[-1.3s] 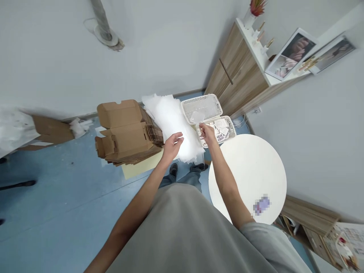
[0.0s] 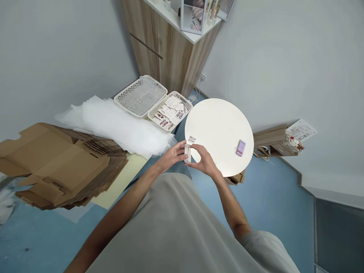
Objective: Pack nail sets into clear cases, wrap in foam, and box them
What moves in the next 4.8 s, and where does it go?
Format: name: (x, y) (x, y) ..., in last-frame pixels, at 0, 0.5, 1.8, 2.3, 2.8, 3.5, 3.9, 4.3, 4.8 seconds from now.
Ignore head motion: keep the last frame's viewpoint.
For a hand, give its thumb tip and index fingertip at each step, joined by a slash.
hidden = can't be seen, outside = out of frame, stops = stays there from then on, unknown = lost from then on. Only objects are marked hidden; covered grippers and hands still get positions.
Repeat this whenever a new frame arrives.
purple press-on nail set card: (192, 140) (192, 140) (192, 140) (193, 138) (192, 140) (203, 133) (179, 143) (178, 152) (181, 149)
clear hinged plastic case: (188, 153) (189, 153) (194, 146) (184, 141) (177, 138) (182, 140) (178, 142) (179, 145) (183, 141)
left hand: (190, 156)/(192, 145) (192, 163)/(195, 144) (191, 152)/(193, 140) (181, 148)/(181, 139) (175, 145)/(175, 137) (177, 138)/(182, 134) (174, 140)/(179, 136) (174, 142)/(180, 135) (176, 140)/(182, 133)
right hand: (186, 163)/(187, 146) (186, 167)/(191, 152) (205, 135)/(201, 143) (192, 140)/(196, 135) (192, 142)/(195, 139) (205, 134)/(208, 134) (183, 143)/(186, 140) (180, 150)/(180, 145) (193, 134)/(194, 132)

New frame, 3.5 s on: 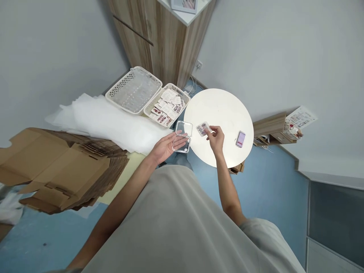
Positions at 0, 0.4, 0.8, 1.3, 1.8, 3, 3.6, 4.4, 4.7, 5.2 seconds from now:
purple press-on nail set card: (203, 129) (180, 141) (180, 149) (183, 147) (182, 146) (189, 144) (194, 138) (193, 135) stops
clear hinged plastic case: (183, 137) (180, 140) (181, 142) (184, 138) (183, 138) (189, 144) (194, 138) (193, 134) stops
left hand: (178, 135)/(182, 131) (174, 138)/(179, 133) (174, 140)/(180, 132) (177, 138)/(182, 129) (177, 137)/(182, 131) (186, 140)/(188, 137) (191, 140)/(188, 140) (189, 136)/(188, 136) (182, 137)/(182, 136) (145, 151)/(145, 150)
right hand: (205, 129)/(209, 129) (184, 141)/(186, 138) (181, 148)/(181, 143) (194, 131)/(194, 128) (195, 121)/(192, 123) (194, 148)/(194, 154) (198, 140)/(197, 148) (195, 139)/(194, 141) (194, 138)/(193, 140) (149, 141)/(149, 138)

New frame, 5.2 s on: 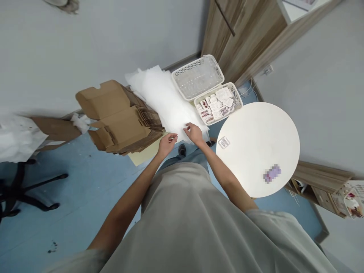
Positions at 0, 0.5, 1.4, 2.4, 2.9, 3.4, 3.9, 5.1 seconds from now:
white foam wrap sheet: (168, 102) (165, 104) (167, 104) (166, 108) (169, 114) (206, 127) (235, 136) (271, 154)
left hand: (178, 137)/(178, 136) (172, 137)/(172, 137) (176, 136)/(175, 135) (175, 136)/(174, 135) (186, 130)/(185, 131) (213, 126)/(213, 125) (226, 128)/(223, 122) (243, 169)/(238, 163)
right hand: (185, 129)/(186, 126) (181, 122)/(181, 123) (185, 128)/(186, 127) (185, 128)/(186, 129) (195, 133)/(195, 133) (234, 167)/(232, 167) (253, 184)/(250, 183) (242, 167)/(241, 167)

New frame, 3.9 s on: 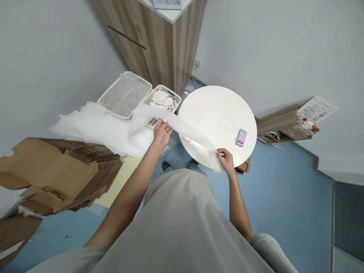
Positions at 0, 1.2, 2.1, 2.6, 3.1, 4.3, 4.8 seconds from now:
white foam wrap sheet: (173, 123) (228, 122) (228, 123) (229, 122) (224, 124) (221, 122) (225, 118)
left hand: (169, 121)/(164, 118) (215, 147)/(210, 145) (215, 146)/(214, 145) (215, 144)/(212, 144) (205, 144)/(204, 143) (212, 144)/(210, 145) (214, 137)/(218, 146)
right hand: (217, 152)/(217, 153) (215, 147)/(215, 147) (214, 144)/(215, 145) (214, 143)/(213, 143) (222, 147)/(221, 149) (212, 141)/(210, 144) (222, 136)/(219, 138)

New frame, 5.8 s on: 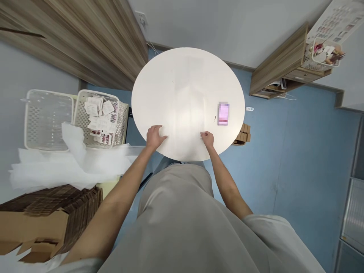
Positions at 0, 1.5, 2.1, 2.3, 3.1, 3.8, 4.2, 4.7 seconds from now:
clear hinged plastic case: (159, 131) (186, 142) hidden hidden (182, 145) (183, 145) (183, 144) hidden
white foam wrap sheet: (189, 108) (189, 102) (185, 99) (182, 99) (177, 98) (177, 99) (181, 98) (178, 97)
left hand: (166, 136)/(163, 128) (181, 148)/(187, 138) (178, 140)/(179, 142) (178, 142)/(179, 143) (176, 143)/(177, 144) (182, 146)/(185, 143) (183, 154)/(186, 141) (179, 149)/(184, 142)
right hand: (202, 132)/(202, 135) (203, 146)/(204, 145) (180, 145)/(180, 147) (178, 146)/(178, 148) (186, 141)/(188, 142) (185, 141)/(190, 141) (184, 139)/(189, 142) (192, 144)/(184, 139)

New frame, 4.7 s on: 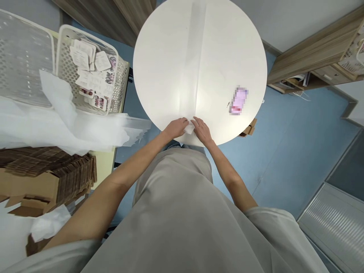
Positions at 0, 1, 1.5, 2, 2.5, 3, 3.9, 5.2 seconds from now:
white foam wrap sheet: (193, 68) (175, 65) (175, 63) (176, 66) (189, 86) (185, 79) (188, 95) (184, 102)
left hand: (182, 131)/(189, 125) (183, 122)/(183, 118) (181, 116)/(178, 116) (181, 116)/(186, 109) (183, 130)/(185, 122) (184, 116)/(180, 119) (184, 134)/(186, 123) (184, 133)/(186, 120)
right hand: (198, 128)/(190, 121) (191, 117)/(191, 118) (191, 112)/(191, 111) (188, 121)/(185, 109) (188, 130)/(187, 123) (191, 115)/(192, 117) (187, 134)/(186, 125) (189, 131)/(187, 121)

